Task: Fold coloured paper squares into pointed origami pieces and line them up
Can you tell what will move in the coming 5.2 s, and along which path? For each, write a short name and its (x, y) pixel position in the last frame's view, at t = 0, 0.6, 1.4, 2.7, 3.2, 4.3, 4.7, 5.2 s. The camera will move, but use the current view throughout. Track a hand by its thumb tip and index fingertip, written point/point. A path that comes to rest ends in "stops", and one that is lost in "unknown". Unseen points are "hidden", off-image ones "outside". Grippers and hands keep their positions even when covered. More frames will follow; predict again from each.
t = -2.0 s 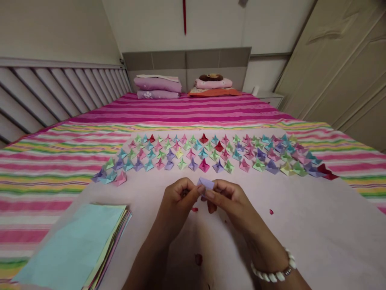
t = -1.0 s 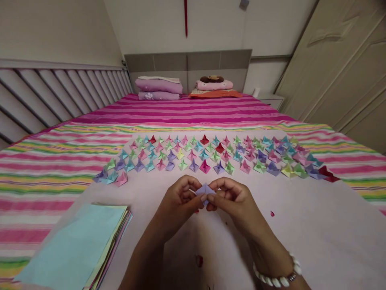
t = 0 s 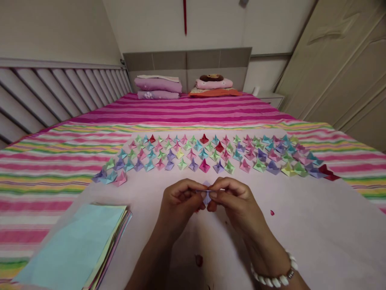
lavender origami piece: (207, 196) (206, 192) (206, 188) (209, 182) (211, 193) (208, 191) (208, 196) (206, 193)
left hand: (207, 193)/(207, 191) (211, 195)/(203, 198) (212, 195)/(202, 181) (207, 184)/(208, 194) (209, 194)/(207, 203) (209, 191)/(208, 189) (206, 190)/(209, 195) (210, 194)/(205, 188)
right hand: (211, 194)/(213, 192) (209, 195)/(210, 192) (210, 191)/(211, 176) (213, 184)/(218, 168) (210, 198)/(208, 184) (210, 191)/(211, 190) (210, 193)/(213, 191) (210, 192)/(212, 188)

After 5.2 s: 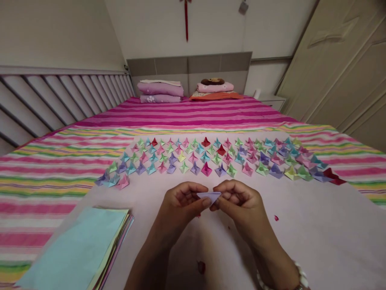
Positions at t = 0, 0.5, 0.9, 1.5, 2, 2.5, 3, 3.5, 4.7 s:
left hand: (212, 198)/(207, 192) (210, 195)/(206, 191) (210, 195)/(207, 192) (207, 193)/(209, 193) (208, 191)/(207, 197) (207, 190)/(200, 205) (199, 184)/(200, 185) (210, 196)/(214, 191) (201, 184)/(200, 185)
right hand: (212, 196)/(215, 192) (210, 199)/(212, 190) (212, 195)/(211, 191) (215, 195)/(215, 193) (213, 193)/(210, 189) (212, 190)/(214, 201) (214, 183)/(222, 198) (212, 183)/(218, 199) (215, 189)/(216, 191)

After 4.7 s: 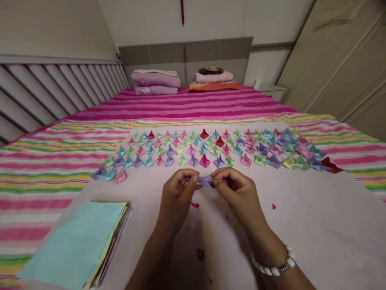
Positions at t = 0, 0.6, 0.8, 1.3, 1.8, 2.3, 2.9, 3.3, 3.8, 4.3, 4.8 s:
lavender origami piece: (206, 181) (206, 180) (206, 179) (204, 180) (202, 184) (202, 185) (202, 190) (204, 189) stops
left hand: (199, 175)/(198, 177) (196, 174)/(196, 177) (196, 176)/(194, 179) (202, 180)/(197, 175) (194, 187)/(205, 181) (198, 188)/(205, 178) (199, 195)/(206, 189) (201, 192)/(206, 188) (202, 192)/(207, 192) stops
right hand: (214, 180)/(215, 182) (220, 174)/(221, 177) (220, 174)/(220, 176) (215, 176)/(217, 180) (215, 182)/(211, 183) (213, 184)/(208, 184) (211, 187)/(207, 187) (211, 188)/(206, 185) (210, 187)/(206, 185) (213, 186)/(207, 184) (212, 182)/(209, 185)

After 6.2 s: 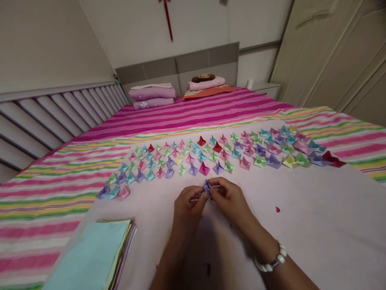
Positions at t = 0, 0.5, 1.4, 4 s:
lavender origami piece: (207, 189) (203, 193) hidden (124, 209)
light blue paper square: (90, 257) (90, 257) (90, 257) (83, 268)
right hand: (211, 190)/(206, 184) (206, 193)/(202, 188) (208, 192)/(204, 191) outside

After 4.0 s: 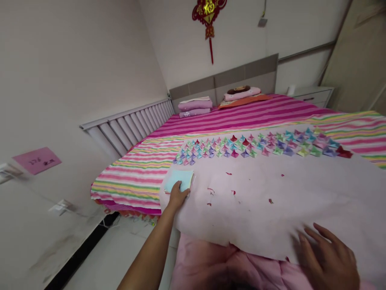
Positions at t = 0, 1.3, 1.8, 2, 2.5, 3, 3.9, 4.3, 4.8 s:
light blue paper square: (179, 180) (219, 185) (264, 225) (262, 221) (253, 213) (238, 204) (242, 205) (243, 206) (248, 214)
left hand: (186, 185)/(182, 180) (207, 187)/(209, 187) (249, 232)/(253, 239) (248, 225)/(243, 207) (238, 205)/(239, 207) (237, 202)/(240, 199) (247, 214)/(254, 212) (255, 222)/(257, 215) (256, 225)/(253, 223)
right hand: (303, 239)/(300, 230) (269, 231)/(263, 229) (269, 232)/(264, 223) (271, 221)/(269, 222) (270, 219)/(266, 213) (270, 223)/(269, 203) (262, 227)/(257, 226) (259, 223)/(261, 230) (254, 219)/(260, 228)

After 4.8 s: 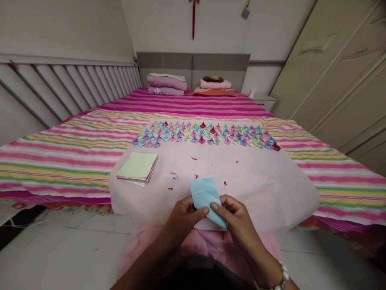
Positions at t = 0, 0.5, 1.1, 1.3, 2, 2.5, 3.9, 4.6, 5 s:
light blue paper square: (207, 200) (208, 201) (209, 203) (207, 205) (208, 210) (201, 214) (209, 212) (205, 202) (204, 204)
left hand: (211, 208)/(209, 206) (208, 209)/(200, 189) (206, 208)/(207, 198) (203, 205)/(204, 205) (205, 206)/(202, 211) (208, 192)/(203, 197) (203, 206)/(205, 203) (201, 196)/(203, 195) (205, 199)/(198, 185)
right hand: (211, 203)/(214, 210) (210, 205)/(209, 204) (208, 205)/(208, 204) (206, 206)/(208, 194) (203, 207)/(209, 216) (198, 210)/(206, 220) (211, 190)/(213, 205) (201, 201)/(201, 202) (204, 201)/(200, 202)

